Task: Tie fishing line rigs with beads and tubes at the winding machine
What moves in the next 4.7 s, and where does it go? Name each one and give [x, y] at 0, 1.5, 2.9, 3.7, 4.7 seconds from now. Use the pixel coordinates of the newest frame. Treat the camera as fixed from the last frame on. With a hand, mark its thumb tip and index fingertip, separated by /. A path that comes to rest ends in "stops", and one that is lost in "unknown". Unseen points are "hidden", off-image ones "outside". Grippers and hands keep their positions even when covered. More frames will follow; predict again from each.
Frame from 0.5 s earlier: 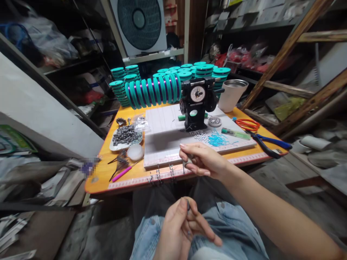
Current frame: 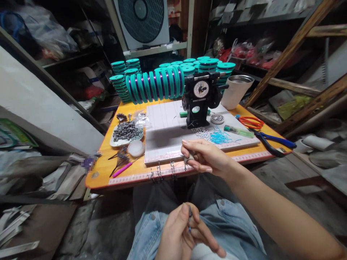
fishing line rig with beads and tubes: [190, 220] [186, 170] [183, 186] [186, 165] [186, 174]
left hand: [186, 200]/[199, 221] [185, 169]/[195, 184] [182, 191]/[193, 206] [177, 169]/[180, 156] [188, 170]/[198, 177]
right hand: [181, 140]/[186, 156] [177, 124]/[186, 138] [177, 124]/[186, 139] [180, 126]/[174, 139] [179, 121]/[186, 134]

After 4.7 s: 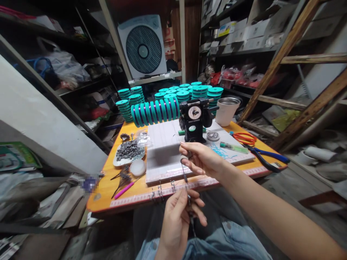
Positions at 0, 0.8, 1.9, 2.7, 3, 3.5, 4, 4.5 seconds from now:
fishing line rig with beads and tubes: [188, 194] [187, 195] [185, 200] [183, 197] [183, 197] [181, 194] [186, 183] [187, 198]
left hand: [189, 189]/[199, 197] [186, 185]/[188, 193] [187, 206]/[190, 218] [185, 201]/[188, 211] [185, 205]/[188, 214] [184, 206]/[186, 208] [188, 179]/[189, 172] [187, 204]/[197, 222]
right hand: [178, 142]/[185, 154] [179, 144]/[186, 155] [179, 146]/[185, 157] [180, 145]/[187, 157] [179, 146]/[183, 158] [175, 158]/[178, 166] [184, 157]/[188, 176] [181, 162]/[186, 176]

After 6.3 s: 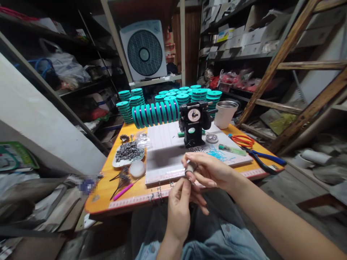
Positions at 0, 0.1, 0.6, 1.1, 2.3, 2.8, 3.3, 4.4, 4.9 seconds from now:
fishing line rig with beads and tubes: [190, 186] [190, 192] [192, 217] [191, 216] [190, 205] [189, 176] [191, 198] [190, 219] [185, 210]
left hand: [191, 179]/[199, 191] [189, 183]/[198, 197] [189, 203]/[201, 219] [189, 210]/[199, 227] [189, 213]/[190, 199] [189, 171]/[197, 173] [193, 188]/[202, 203] [188, 199]/[196, 204] [186, 200]/[190, 196]
right hand: [184, 155]/[183, 167] [182, 153]/[188, 166] [182, 151]/[189, 165] [183, 152]/[188, 165] [184, 151]/[187, 165] [185, 152]/[182, 165] [183, 149]/[189, 163] [183, 197]/[185, 201] [188, 138]/[189, 135]

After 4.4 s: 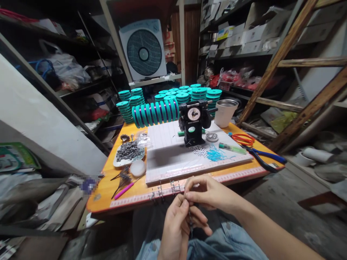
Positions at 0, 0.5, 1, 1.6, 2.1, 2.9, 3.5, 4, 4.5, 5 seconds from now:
fishing line rig with beads and tubes: [190, 217] [185, 208] hidden hidden hidden hidden hidden hidden hidden hidden
fishing line rig with beads and tubes: hidden hidden [189, 156] [190, 159] [188, 193] [204, 242] [196, 195] [191, 171] [196, 203] [197, 215]
left hand: [189, 197]/[196, 202] [187, 198]/[190, 195] [179, 202]/[178, 193] [195, 164]/[203, 176] [192, 194]/[200, 215] [196, 222]/[211, 247] [193, 197]/[204, 188] [192, 166]/[199, 176] [194, 192]/[205, 208] [192, 199]/[201, 219]
right hand: [183, 195]/[186, 199] [188, 137]/[189, 134] [186, 138]/[187, 145] [192, 142]/[190, 153] [184, 161]/[187, 177] [190, 160]/[192, 174] [189, 155]/[184, 167] [188, 150]/[179, 158] [186, 145]/[194, 157] [185, 146]/[192, 158]

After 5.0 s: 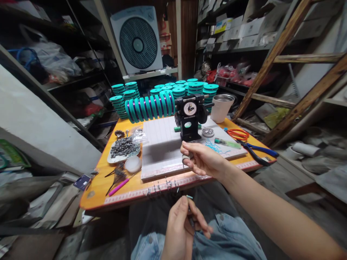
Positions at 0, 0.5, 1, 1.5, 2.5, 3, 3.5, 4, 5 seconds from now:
fishing line rig with beads and tubes: [191, 209] [191, 216] [191, 215] [187, 210] [188, 208] [189, 211] [194, 210] [189, 169] [194, 193]
left hand: [186, 194]/[195, 212] [187, 200]/[196, 217] [188, 202]/[199, 220] [183, 197]/[195, 197] [188, 213]/[201, 220] [188, 213]/[204, 221] [191, 212]/[208, 224] [188, 152]/[193, 157] [193, 179]/[202, 190]
right hand: [180, 141]/[187, 153] [181, 141]/[187, 154] [182, 142]/[188, 153] [180, 165]/[175, 172] [185, 199]/[185, 203] [187, 197]/[183, 204] [191, 210]/[184, 202] [199, 184]/[201, 189] [182, 135]/[190, 147]

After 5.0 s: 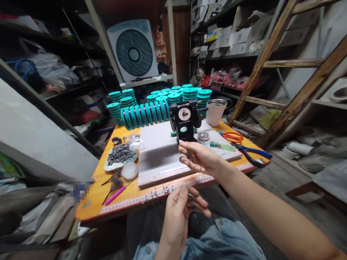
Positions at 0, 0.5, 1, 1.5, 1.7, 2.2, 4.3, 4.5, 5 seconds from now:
left hand: [189, 185]/[198, 195] [189, 189]/[198, 193] [185, 193]/[195, 200] [187, 195]/[200, 199] [189, 199]/[199, 207] [189, 200]/[201, 212] [145, 179]/[154, 170] [127, 121]/[136, 117] [148, 108]/[145, 109]
right hand: [178, 141]/[185, 153] [178, 141]/[184, 153] [181, 193]/[184, 193] [183, 181]/[184, 190] [183, 195]/[184, 198] [183, 196]/[187, 199] [172, 107]/[168, 96] [149, 103]/[150, 101] [147, 106]/[147, 104]

